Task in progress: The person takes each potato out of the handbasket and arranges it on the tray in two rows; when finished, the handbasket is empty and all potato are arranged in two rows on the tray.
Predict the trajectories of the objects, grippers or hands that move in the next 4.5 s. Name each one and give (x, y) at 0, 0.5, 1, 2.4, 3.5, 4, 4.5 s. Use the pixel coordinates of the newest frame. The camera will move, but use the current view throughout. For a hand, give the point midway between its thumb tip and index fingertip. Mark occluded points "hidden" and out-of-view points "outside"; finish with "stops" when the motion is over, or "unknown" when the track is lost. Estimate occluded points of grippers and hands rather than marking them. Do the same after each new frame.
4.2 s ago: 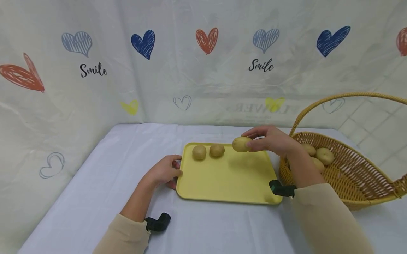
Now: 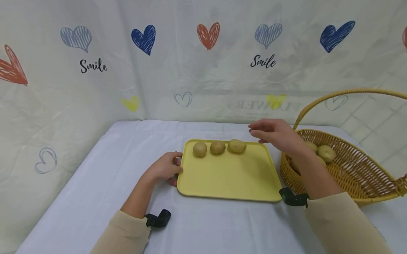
right hand: (255, 131) (262, 133) (273, 133) (300, 135) (310, 156) (309, 162) (300, 166)

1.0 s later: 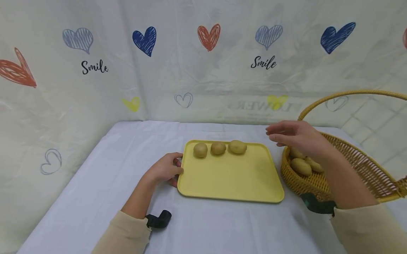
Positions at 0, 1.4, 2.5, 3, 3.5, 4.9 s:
right hand: (274, 134) (301, 136) (311, 158) (309, 163) (300, 167) (297, 166)

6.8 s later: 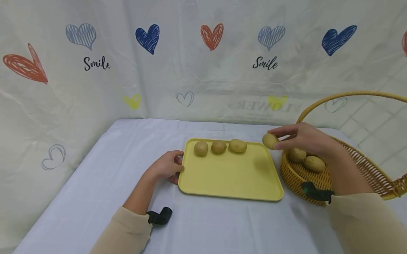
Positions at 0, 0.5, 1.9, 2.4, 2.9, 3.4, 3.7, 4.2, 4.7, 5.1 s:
yellow-brown potato: (271, 141) (259, 139) (256, 149) stops
right hand: (277, 140) (263, 139) (260, 147) (259, 148) (258, 147) (261, 146) (261, 142) (272, 136) (288, 133) (304, 133)

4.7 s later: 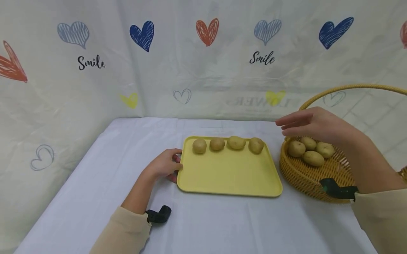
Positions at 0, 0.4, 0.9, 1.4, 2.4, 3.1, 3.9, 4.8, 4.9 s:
yellow-brown potato: (313, 158) (313, 158) (313, 158) (313, 158) (312, 159) (315, 156) (308, 144) (291, 136) (290, 135)
right hand: (286, 128) (302, 128) (315, 135) (323, 148) (318, 158) (321, 154) (315, 143) (300, 135) (296, 134)

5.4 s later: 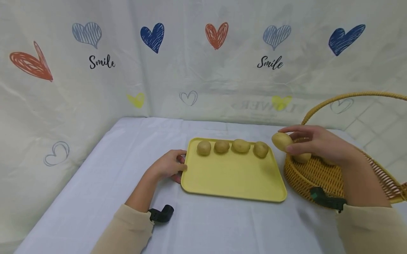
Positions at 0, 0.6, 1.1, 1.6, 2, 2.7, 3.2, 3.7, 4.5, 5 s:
yellow-brown potato: (282, 142) (267, 140) (251, 145) (232, 150) (218, 155) (204, 168) (202, 175) stops
right hand: (290, 141) (274, 139) (257, 145) (237, 150) (224, 156) (210, 168) (206, 175) (207, 172) (216, 162) (231, 153)

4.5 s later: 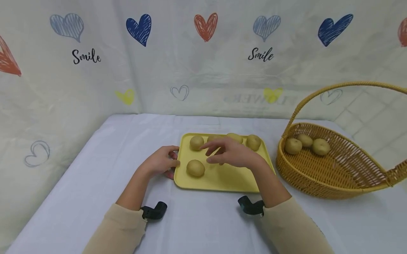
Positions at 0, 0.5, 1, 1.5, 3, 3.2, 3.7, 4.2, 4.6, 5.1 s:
right hand: (209, 156) (223, 146) (242, 138) (266, 136) (306, 131) (307, 131) (306, 136) (297, 143) (296, 145) (303, 140)

